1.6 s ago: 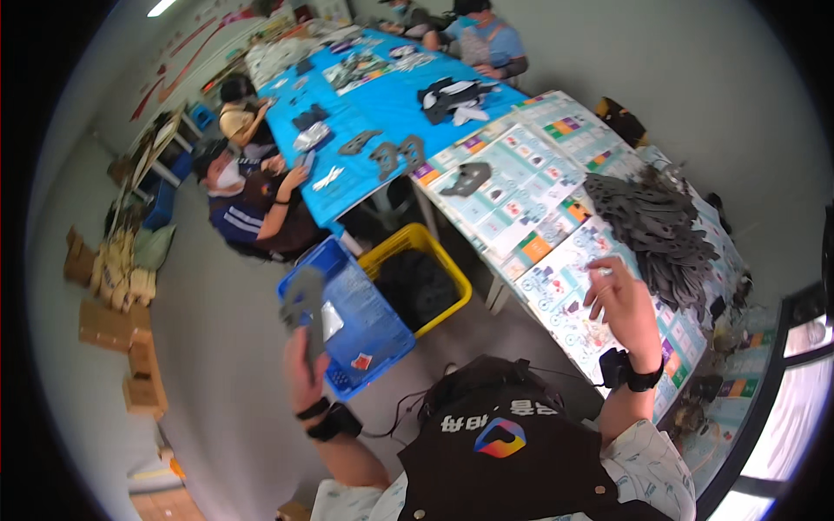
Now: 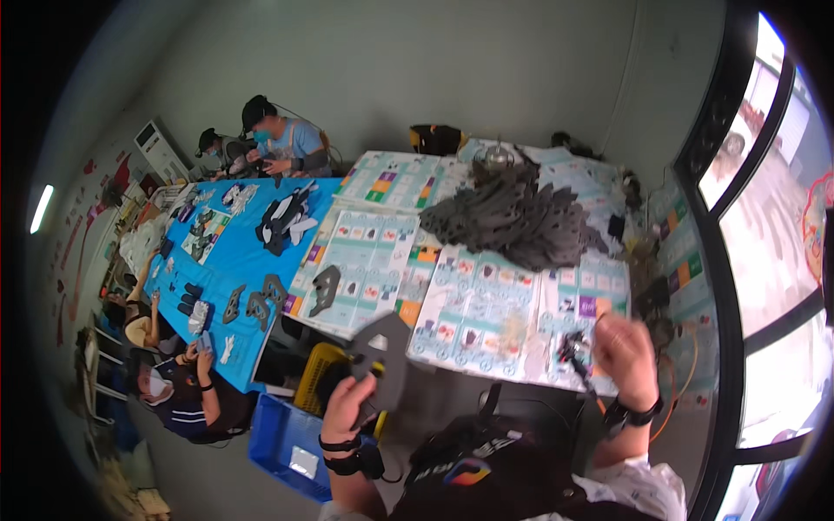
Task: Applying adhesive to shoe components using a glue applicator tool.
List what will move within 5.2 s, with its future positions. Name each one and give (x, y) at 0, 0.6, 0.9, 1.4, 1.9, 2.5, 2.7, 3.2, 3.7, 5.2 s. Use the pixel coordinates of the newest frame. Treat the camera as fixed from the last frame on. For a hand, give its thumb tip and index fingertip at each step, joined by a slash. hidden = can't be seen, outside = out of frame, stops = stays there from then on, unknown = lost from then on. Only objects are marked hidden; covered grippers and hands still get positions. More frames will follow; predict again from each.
dark gray shoe panel with cutouts: (380, 354) (369, 351) (364, 349) (356, 347) (384, 372) (409, 411) (410, 414) (425, 393) (494, 329) (510, 327)
black glue applicator gun with hoses: (575, 352) (575, 352) (575, 352) (575, 352) (575, 352) (575, 352) (575, 352) (575, 352) (575, 352) (548, 345)
left hand: (386, 381)/(394, 390) (367, 376)/(365, 363) (357, 375)/(357, 361) (363, 365)/(353, 368) (382, 401)/(367, 395) (379, 425)/(374, 419) (375, 435)/(375, 428) (394, 416)/(396, 410) (461, 350)/(459, 353) (487, 351)/(481, 351)
right hand: (638, 309)/(637, 326) (645, 485)/(612, 473) (571, 389)/(584, 352) (396, 385)/(430, 346) (387, 398)/(395, 392) (453, 398)/(458, 385) (448, 395)/(452, 384) (464, 380)/(464, 377) (542, 331)/(550, 317) (554, 357)/(547, 344)

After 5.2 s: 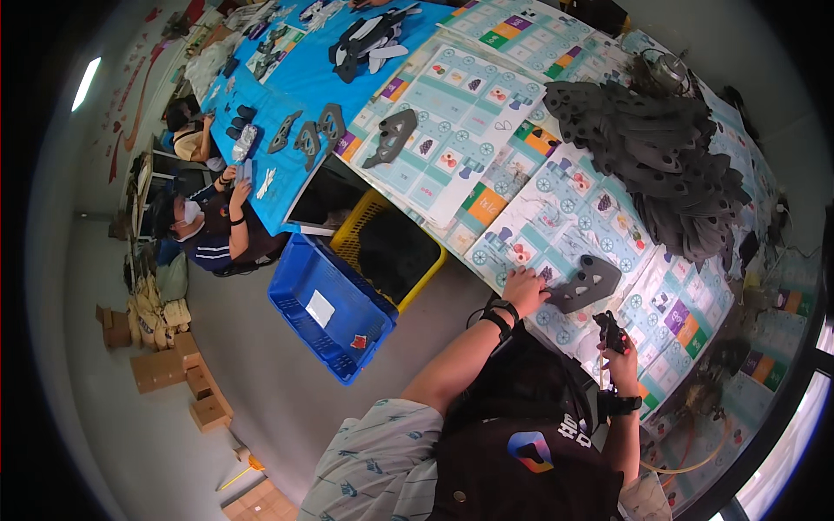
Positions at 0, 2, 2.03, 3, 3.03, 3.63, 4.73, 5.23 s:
black glue applicator gun with hoses: (610, 332) (584, 322) (583, 321) (588, 319) (588, 318) (603, 312) (614, 296) (606, 294)
right hand: (607, 353)/(610, 331) (583, 337)/(585, 320) (583, 337)/(585, 320) (586, 334)/(587, 320) (587, 334)/(588, 321) (600, 326)/(599, 317) (610, 310)/(609, 303) (603, 309)/(601, 302)

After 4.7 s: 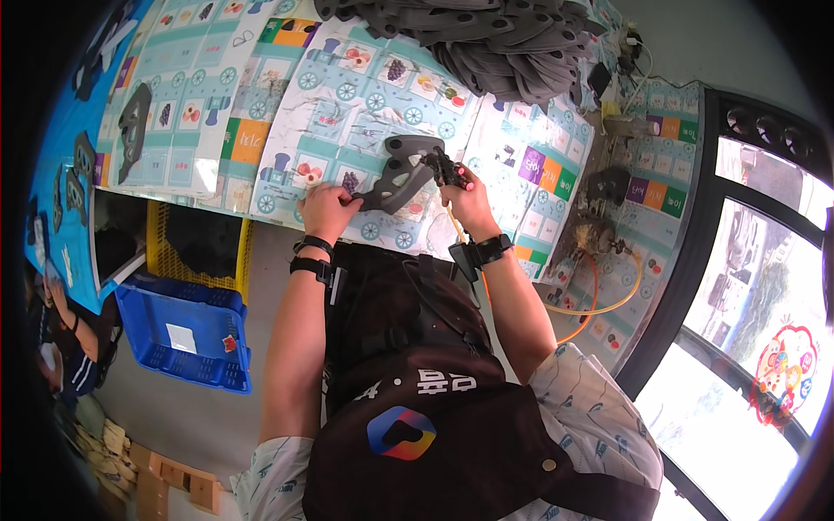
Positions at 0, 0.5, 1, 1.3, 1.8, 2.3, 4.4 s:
dark gray shoe panel with cutouts: (404, 172) (404, 172) (405, 172) (406, 171) (408, 170) (406, 169) (174, 126)
black glue applicator gun with hoses: (444, 169) (433, 172) (440, 183) (429, 183) (421, 193) (416, 198) (475, 225)
left hand: (359, 202)/(346, 203) (359, 202)/(346, 203) (359, 201)/(345, 203) (360, 201)/(347, 203) (360, 202)/(348, 204) (358, 202)/(347, 204) (150, 175)/(140, 176)
right hand: (446, 187)/(442, 178) (437, 189)/(432, 182) (443, 201)/(438, 194) (430, 201)/(425, 189) (421, 212)/(418, 192) (422, 217)/(416, 196) (467, 238)/(476, 219)

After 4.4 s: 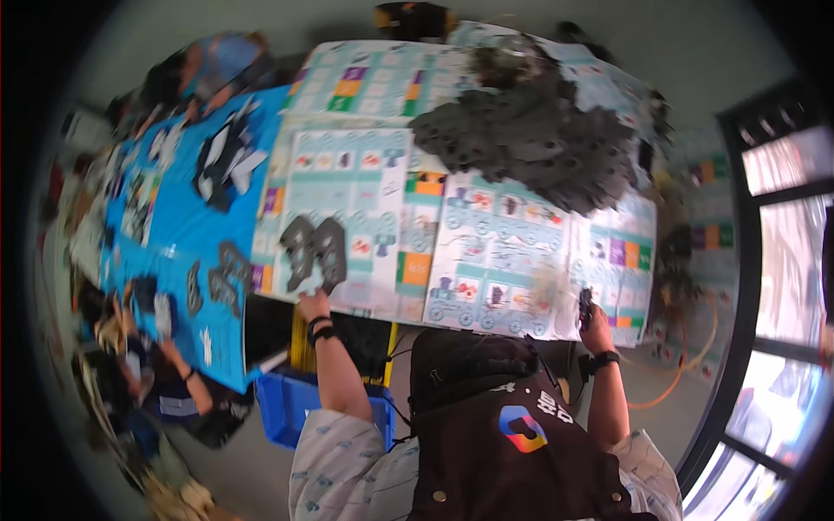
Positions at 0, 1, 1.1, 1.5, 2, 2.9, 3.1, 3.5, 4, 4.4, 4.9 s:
dark gray shoe panel with cutouts: hidden hidden (556, 91) (591, 222) (526, 275) (533, 285) stops
black glue applicator gun with hoses: (585, 309) (604, 320) (604, 312) (599, 294) (592, 297) (553, 313) (549, 317) (550, 313) (548, 312) (554, 308) (557, 298)
left hand: (312, 289)/(300, 289) (531, 103)/(536, 94) (542, 107)/(547, 98) (572, 232)/(579, 227) (514, 298)/(510, 275) (514, 315)/(506, 316) stops
right hand: (581, 319)/(585, 304) (603, 340)/(608, 320) (604, 333)/(607, 313) (599, 313)/(602, 297) (591, 310)/(593, 297) (558, 328)/(551, 313) (557, 328)/(551, 315) (559, 325)/(552, 312) (558, 325)/(550, 313) (561, 320)/(553, 307) (563, 312)/(557, 297)

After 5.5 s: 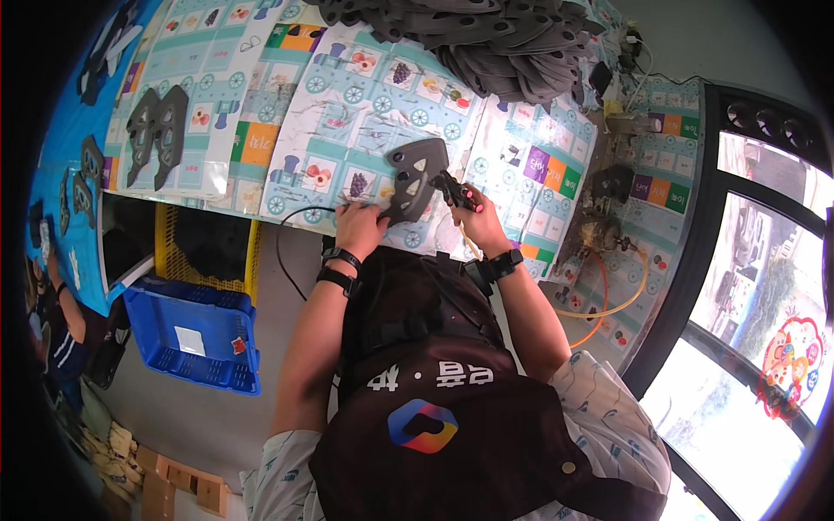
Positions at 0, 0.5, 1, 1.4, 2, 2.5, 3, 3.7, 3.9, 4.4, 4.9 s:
dark gray shoe panel with cutouts: (416, 177) (415, 177) (414, 177) (415, 177) (416, 177) (415, 177) (416, 177) (416, 175) (413, 172) (294, 81) (199, 127)
black glue applicator gun with hoses: (453, 190) (460, 181) (449, 178) (443, 184) (447, 192) (436, 200) (438, 208) (431, 218) (430, 217) (486, 205) (480, 210)
left hand: (387, 219)/(377, 218) (386, 218)/(378, 219) (387, 219)/(377, 221) (387, 219)/(377, 221) (387, 220)/(379, 219) (387, 218)/(378, 219) (389, 218)/(379, 220) (390, 217)/(379, 219) (386, 214)/(377, 217) (274, 130)/(277, 135) (194, 180)/(179, 177)
right hand: (456, 209)/(451, 196) (460, 201)/(455, 186) (451, 197)/(446, 186) (446, 202)/(440, 195) (451, 209)/(447, 202) (439, 218)/(433, 208) (444, 225)/(439, 217) (437, 235)/(430, 216) (436, 236)/(430, 217) (490, 228)/(482, 208) (481, 229)/(481, 210)

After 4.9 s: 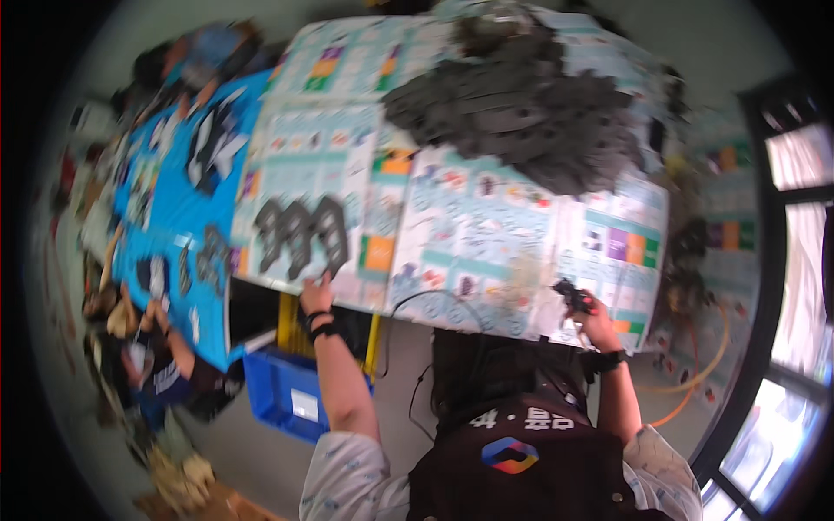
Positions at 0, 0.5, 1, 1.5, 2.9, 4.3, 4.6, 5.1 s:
dark gray shoe panel with cutouts: hidden hidden (528, 106) (522, 115) (546, 135) (504, 276) (514, 275) (519, 274)
black glue applicator gun with hoses: (573, 298) (579, 311) (580, 314) (576, 316) (575, 313) (545, 304) (539, 308) (529, 312)
left hand: (328, 274)/(313, 270) (503, 128)/(499, 114) (502, 119)/(507, 110) (502, 120)/(500, 125) (522, 147)/(517, 160) (475, 302)/(469, 304) (487, 302)/(478, 305) (490, 306)/(483, 305)
right hand: (575, 315)/(574, 298) (578, 329)/(580, 317) (578, 329)/(583, 317) (575, 333)/(580, 325) (573, 331)/(577, 318) (552, 324)/(545, 308) (543, 326)/(538, 309) (536, 328)/(530, 310)

